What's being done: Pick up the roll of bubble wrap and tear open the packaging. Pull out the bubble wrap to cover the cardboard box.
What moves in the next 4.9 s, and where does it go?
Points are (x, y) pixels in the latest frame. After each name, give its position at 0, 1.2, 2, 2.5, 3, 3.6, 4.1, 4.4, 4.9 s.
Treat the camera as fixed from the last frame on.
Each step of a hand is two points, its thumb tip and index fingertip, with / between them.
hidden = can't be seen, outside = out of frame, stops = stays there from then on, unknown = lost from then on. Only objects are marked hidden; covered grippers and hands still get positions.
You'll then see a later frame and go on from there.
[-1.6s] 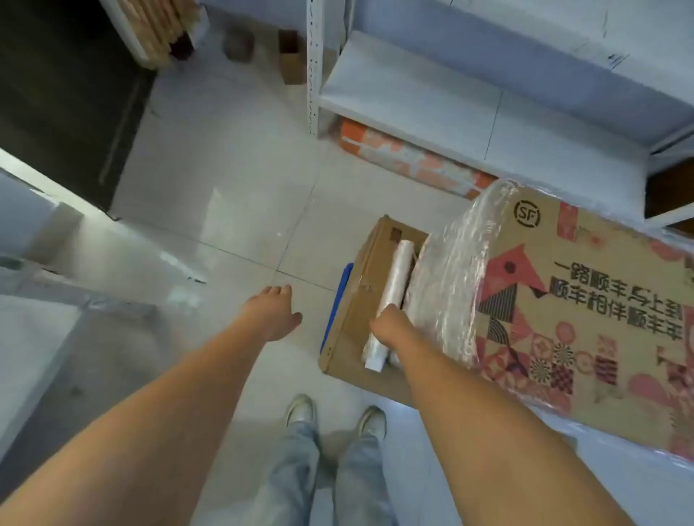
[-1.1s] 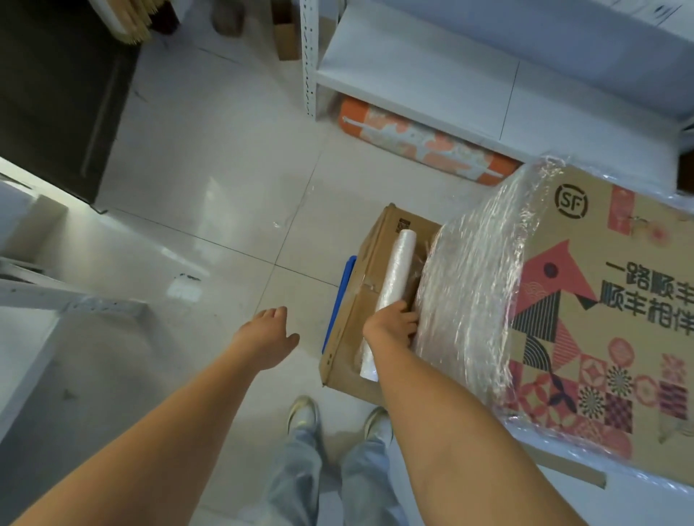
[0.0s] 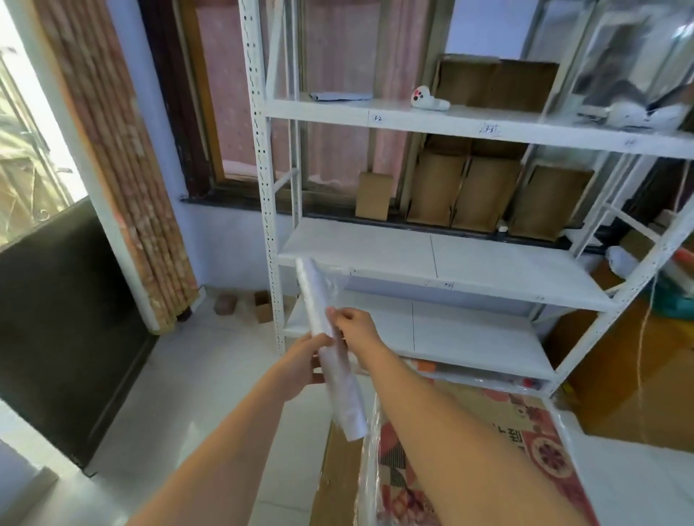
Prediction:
roll of clear plastic wrap: (330, 347) (338, 337) (369, 369) (423, 415) (480, 436) outside outside outside outside
left hand: (335, 343)/(341, 339) (331, 300)/(343, 314) unknown
right hand: (330, 309)/(325, 322) (405, 252)/(397, 262) (375, 331)/(356, 348) (406, 384)/(422, 387) (465, 402)/(474, 405) outside/(448, 518) outside outside outside

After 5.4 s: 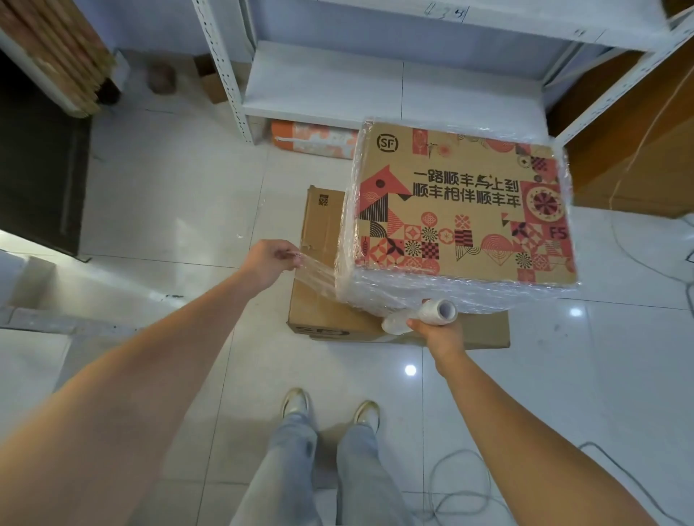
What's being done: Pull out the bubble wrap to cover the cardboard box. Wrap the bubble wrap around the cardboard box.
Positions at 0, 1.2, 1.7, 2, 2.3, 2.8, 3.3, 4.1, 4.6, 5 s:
roll of clear plastic wrap: (418, 318) (422, 304) (421, 303) (421, 303) (422, 305) (425, 300) (424, 300) (438, 305) (454, 309) (469, 317)
left hand: (296, 264)/(300, 262) (344, 192)/(362, 216) (299, 233)/(310, 253) (343, 251)/(359, 269) (339, 254)/(359, 268) (341, 246)/(353, 259) (421, 209)/(389, 178) (406, 265)/(410, 214) (409, 265)/(412, 216) (408, 268)/(408, 220)
right hand: (406, 322)/(422, 305) (414, 303)/(427, 298) (412, 301)/(425, 296) (412, 301)/(425, 291) (414, 304)/(426, 295) (416, 297)/(426, 293) (434, 305)/(429, 300) (434, 292)/(432, 300) (451, 300)/(449, 301) (463, 309)/(460, 315)

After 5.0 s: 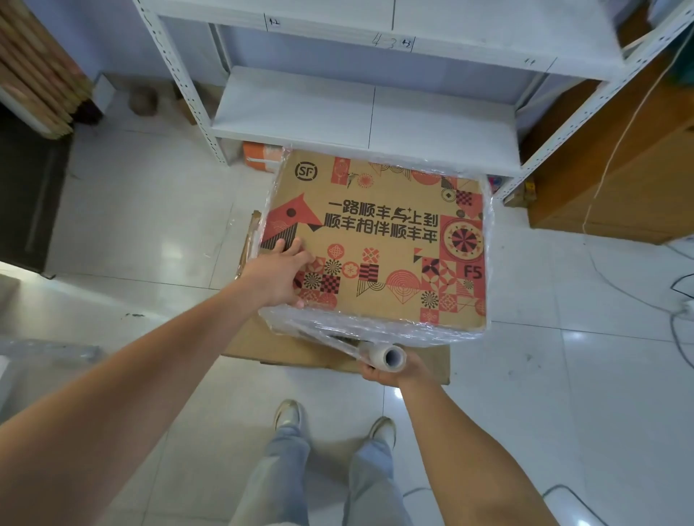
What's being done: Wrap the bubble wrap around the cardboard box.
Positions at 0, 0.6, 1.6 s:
roll of clear plastic wrap: (381, 356) (389, 373) (425, 391)
left hand: (302, 305)/(311, 254) (350, 301)/(315, 257) (347, 297)/(310, 252)
right hand: (376, 347)/(371, 354) (378, 355)/(376, 364) (416, 367)/(418, 380)

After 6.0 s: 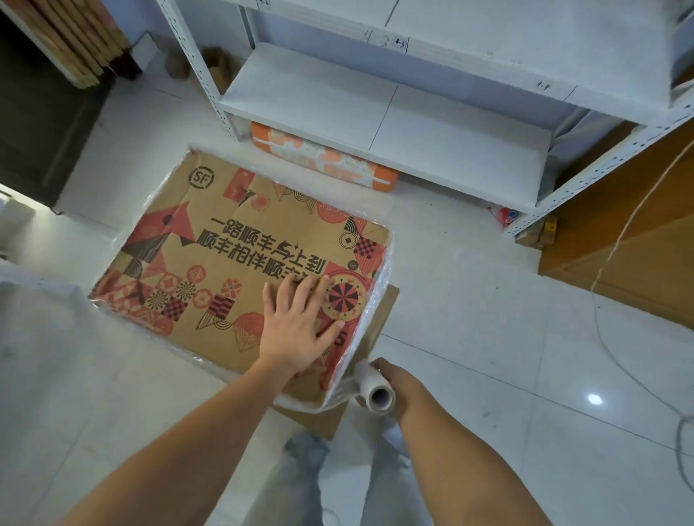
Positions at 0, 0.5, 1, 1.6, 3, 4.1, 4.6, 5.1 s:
roll of clear plastic wrap: (372, 387) (398, 374) (394, 352) (406, 342) (430, 312) (449, 273) (441, 254) (442, 242)
left hand: (341, 318)/(323, 281) (347, 317)/(328, 279) (345, 316)/(326, 277) (340, 320)/(323, 278) (333, 316)/(318, 275) (336, 314)/(322, 272) (331, 305)/(315, 275) (324, 240)/(295, 257)
right hand: (368, 365)/(365, 372) (389, 350)/(385, 366) (396, 338)/(394, 344) (385, 321)/(385, 331) (397, 287)/(397, 301) (413, 273)/(423, 276) (408, 258)/(419, 260) (411, 246)/(421, 249)

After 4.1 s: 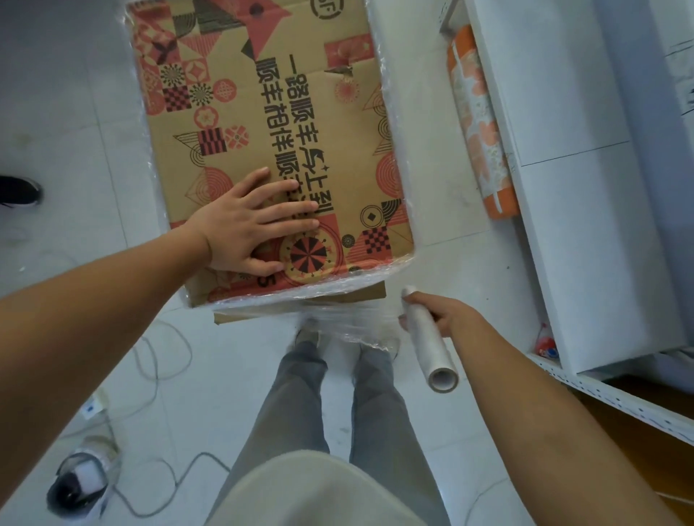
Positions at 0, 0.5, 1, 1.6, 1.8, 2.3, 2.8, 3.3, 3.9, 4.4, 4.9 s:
roll of clear plastic wrap: (427, 339) (443, 319) (457, 311) (478, 269) (484, 251) (465, 228) (448, 207) (449, 215) (451, 208) (459, 183) (456, 171)
left hand: (287, 259)/(320, 215) (295, 248)/(316, 209) (356, 191)/(318, 174) (354, 193)/(316, 169) (353, 195)/(320, 170) (351, 206)/(339, 168) (349, 205)/(338, 166) (349, 199)/(332, 166) (358, 140)/(325, 135) stops
right hand: (402, 303)/(407, 314) (415, 288)/(422, 300) (430, 282)/(437, 294) (448, 251)/(450, 259) (453, 238)/(455, 246) unknown

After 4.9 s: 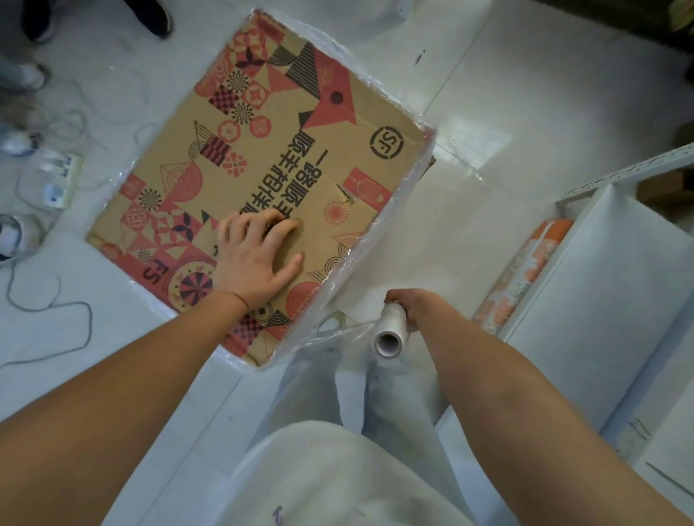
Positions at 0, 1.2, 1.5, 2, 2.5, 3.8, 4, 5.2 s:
roll of clear plastic wrap: (391, 328) (424, 313) (430, 288) (447, 278) (445, 252) (469, 207) (477, 206) (434, 142)
left hand: (298, 251)/(288, 221) (295, 251)/(281, 218) (296, 251)/(283, 219) (296, 252)/(285, 219) (294, 248)/(277, 217) (282, 189)/(262, 208) (284, 186)/(263, 208) (289, 190)/(265, 216)
right hand: (384, 304)/(388, 310) (394, 282)/(403, 283) (398, 267)/(411, 273) (404, 260)/(416, 265) (419, 240)/(430, 243) (429, 184)/(434, 196) (433, 202)/(442, 202) (402, 146)/(410, 157)

